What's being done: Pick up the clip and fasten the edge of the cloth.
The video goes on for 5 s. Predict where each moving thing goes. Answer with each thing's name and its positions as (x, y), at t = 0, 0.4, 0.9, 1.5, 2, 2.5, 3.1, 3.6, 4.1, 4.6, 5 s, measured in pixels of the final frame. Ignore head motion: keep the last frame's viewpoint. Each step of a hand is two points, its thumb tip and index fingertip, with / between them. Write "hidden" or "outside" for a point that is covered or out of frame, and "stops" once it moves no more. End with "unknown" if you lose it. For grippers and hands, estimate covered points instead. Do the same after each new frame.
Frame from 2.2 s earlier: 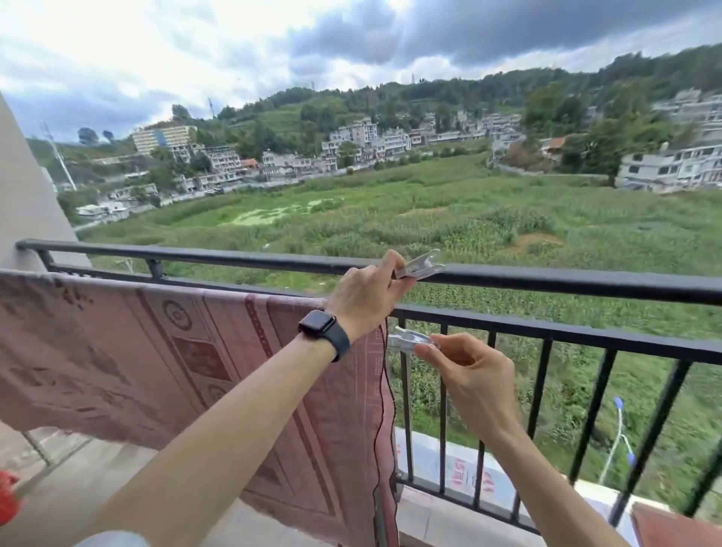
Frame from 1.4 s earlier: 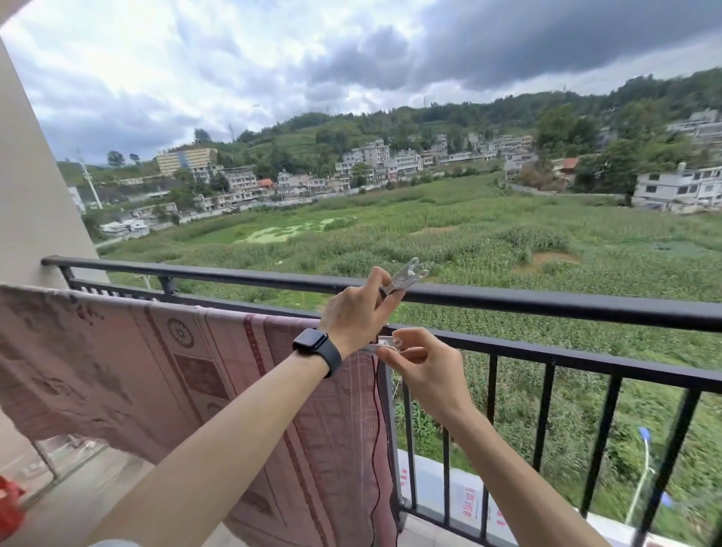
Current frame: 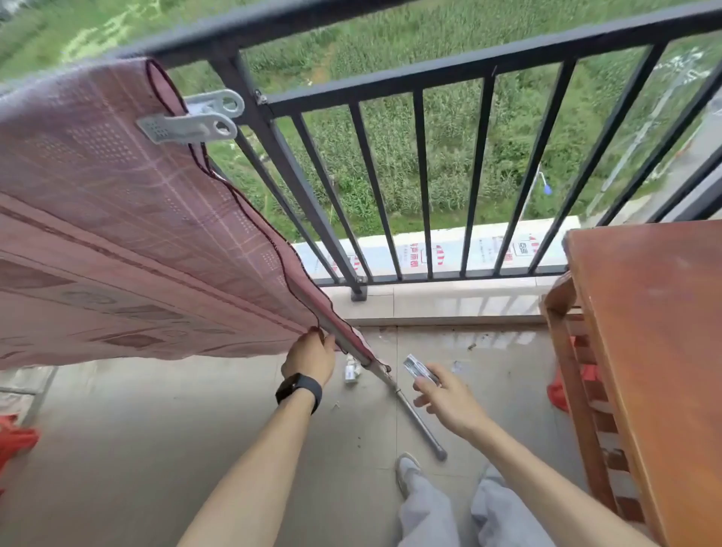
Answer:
pink patterned cloth: (158, 248) (170, 241) (177, 271) (179, 278) (174, 286) (179, 296) (190, 286) (246, 335) (245, 335) (273, 352) (289, 352)
light gray clothes clip: (420, 370) (383, 371) (392, 385) (392, 336) (401, 345) (373, 343) (371, 349) (408, 361) (386, 363) (397, 361) (409, 368)
left hand: (332, 333)/(325, 344) (343, 383)/(341, 404) (351, 350)/(335, 362) (352, 305)/(375, 274) (362, 314)/(355, 323) (359, 319)/(351, 326) (363, 320)/(358, 323) (374, 345)/(374, 352) (369, 344)/(371, 349) (380, 354)/(379, 360) (380, 354)/(380, 359)
right hand: (417, 379)/(414, 378) (362, 367)/(365, 382) (368, 396)/(371, 388) (364, 332)/(373, 340) (379, 349)/(383, 350) (370, 362)/(378, 349) (374, 363)/(377, 354) (400, 369)/(406, 362) (385, 372)/(390, 365) (392, 367)/(398, 363) (412, 372)/(414, 364)

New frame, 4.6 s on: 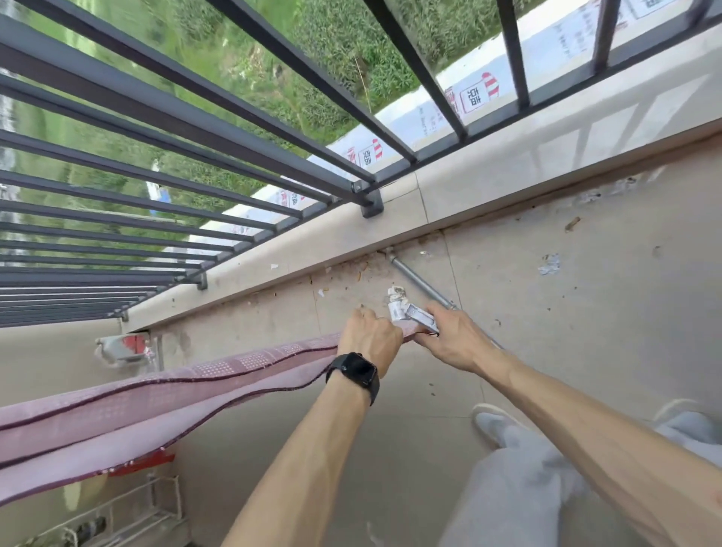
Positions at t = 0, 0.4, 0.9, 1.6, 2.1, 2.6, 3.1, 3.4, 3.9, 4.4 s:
pink patterned cloth: (158, 406) (185, 399) (185, 399) (137, 401) (161, 194) stops
light gray clothes clip: (421, 318) (443, 330) (425, 329) (416, 356) (416, 356) (416, 356) (416, 356) (416, 356) (416, 356) hidden
left hand: (376, 328)/(382, 333) (377, 327)/(384, 330) (380, 325)/(386, 329) (401, 352)/(412, 344) outside unknown
right hand: (412, 334)/(424, 323) (447, 340)/(451, 322) (434, 344)/(443, 335) (497, 374)/(489, 346) unknown

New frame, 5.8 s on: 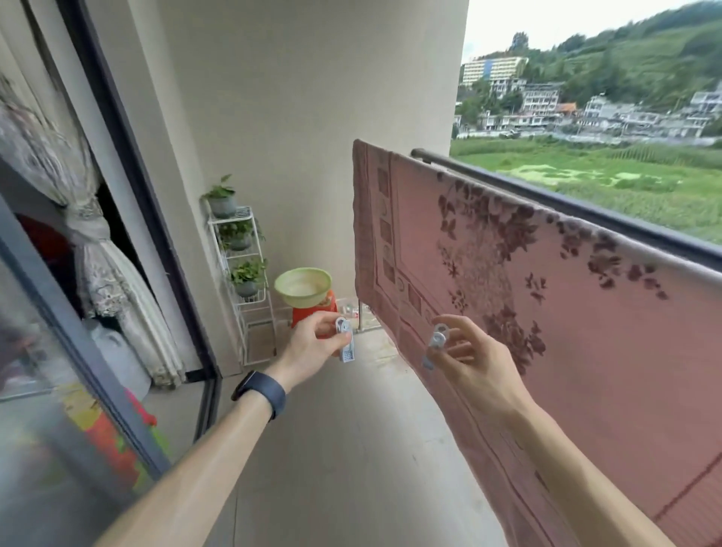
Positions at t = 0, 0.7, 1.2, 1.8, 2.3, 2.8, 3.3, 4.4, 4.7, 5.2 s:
pink patterned cloth: (541, 321) (541, 321) (541, 321) (541, 321) (341, 144) (340, 153) (342, 150) (347, 156) stops
light gray clothes clip: (344, 339) (310, 196) (302, 169) (322, 156) (346, 134) (349, 136) hidden (351, 148) (351, 145) (349, 139)
light gray clothes clip: (435, 345) (357, 191) (338, 170) (349, 143) (364, 126) (355, 136) (358, 131) stops
left hand: (347, 336)/(344, 322) (312, 192)/(311, 186) (305, 166)/(305, 165) (323, 156)/(326, 154) (352, 129)/(354, 136) (356, 134)/(355, 135) (353, 136)/(354, 137) (357, 146)/(358, 148) (357, 146)/(358, 146) (355, 136)/(358, 138)
right hand: (431, 340)/(431, 324) (355, 193)/(353, 182) (336, 171)/(336, 162) (346, 141)/(349, 136) (356, 125)/(365, 124) (351, 133)/(355, 133) (351, 135)/(356, 135) (352, 130)/(356, 132) (352, 117)/(360, 125) (356, 122)/(357, 127)

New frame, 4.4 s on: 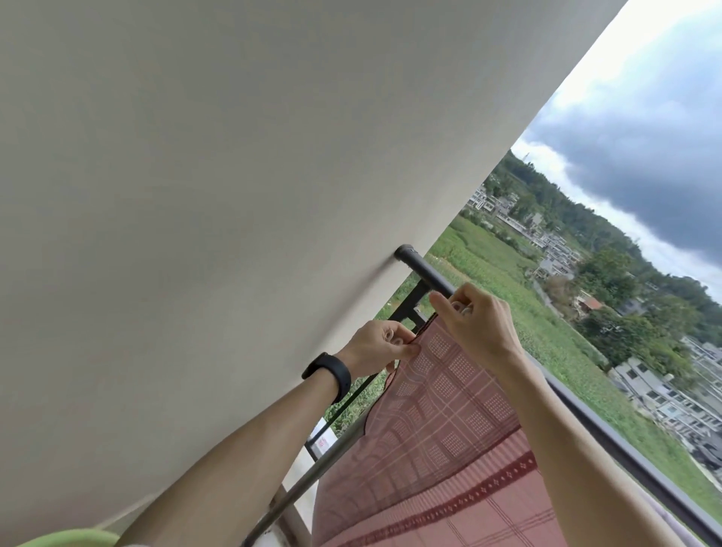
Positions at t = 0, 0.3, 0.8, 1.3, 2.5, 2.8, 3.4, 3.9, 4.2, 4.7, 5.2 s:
pink patterned cloth: (451, 457) (443, 467) (448, 465) (459, 467) (445, 437) (457, 438) (478, 457) (492, 452) (502, 455) (540, 518) (540, 518)
light gray clothes clip: (393, 337) (398, 330) (406, 317) (408, 317) hidden hidden (423, 345) (441, 349) (445, 352) (392, 427) outside
light gray clothes clip: (463, 308) (459, 304) (452, 297) (449, 295) (430, 323) (436, 325) (452, 328) (464, 334) (465, 336) (480, 321) (480, 321)
left hand: (421, 348)/(415, 346) (423, 349)/(421, 342) (444, 328)/(436, 322) (443, 319)/(439, 314) (434, 346)/(429, 339) (439, 349)/(437, 344) (445, 338)/(448, 346) (453, 338)/(458, 348) (459, 342)/(463, 351) (389, 404)/(401, 400) (366, 546)/(363, 535)
right hand: (432, 294)/(449, 312) (453, 256)/(456, 284) (458, 279)/(452, 292) (451, 276)/(457, 265) (414, 306)/(409, 298) (420, 307)/(416, 300) (442, 313)/(440, 307) (458, 318)/(453, 314) (455, 326)/(453, 309) (449, 446)/(445, 436) outside/(381, 546)

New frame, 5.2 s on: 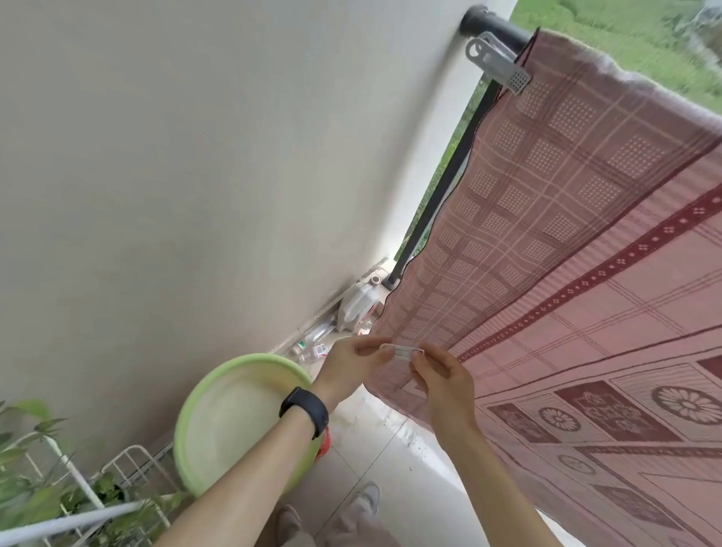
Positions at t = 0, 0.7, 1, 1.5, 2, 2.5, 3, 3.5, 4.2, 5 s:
pink patterned cloth: (587, 293) (587, 293) (527, 209) (518, 218) (516, 210) (495, 233) (467, 265) (455, 300) (464, 309) (442, 303)
light gray clothes clip: (402, 352) (437, 322) (460, 284) (455, 268) (437, 276) (420, 294) (409, 304) hidden hidden (379, 349)
left hand: (398, 349)/(395, 340) (405, 293)/(385, 261) (428, 289)/(433, 245) (419, 247)/(432, 226) (415, 252)/(414, 260) (413, 267)/(413, 268) (394, 292)/(405, 298) (382, 305)/(390, 310) (385, 290)/(386, 293) (374, 307)/(376, 307)
right hand: (413, 358)/(418, 347) (435, 312)/(436, 314) (454, 286)/(453, 281) (434, 256)/(447, 250) (424, 269)/(423, 276) (399, 287)/(409, 289) (394, 296)/(399, 300) (388, 318)/(388, 330) (405, 371)/(402, 370) (360, 345)/(363, 349)

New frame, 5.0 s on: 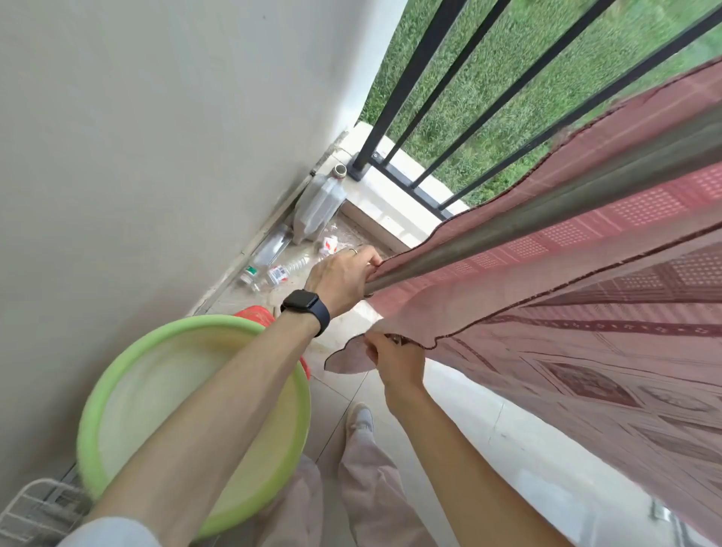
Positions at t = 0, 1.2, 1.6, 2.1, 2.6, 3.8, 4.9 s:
pink patterned cloth: (587, 316) (595, 296) (560, 285) (559, 306) (546, 308) (528, 322) (529, 317)
light gray clothes clip: (396, 339) hidden (379, 258) (376, 277) hidden (328, 290) (369, 267)
left hand: (375, 265)/(376, 262) (372, 261)/(384, 260) (378, 269)/(386, 268) (375, 280)/(362, 270) (376, 270)/(372, 263) (337, 285)/(334, 277) (366, 271)/(370, 244)
right hand: (363, 337)/(369, 342) (384, 240)/(375, 228) (398, 247)/(389, 257) (407, 286)/(403, 280) (394, 271)/(395, 268) (389, 263)/(394, 269) (400, 273)/(401, 275)

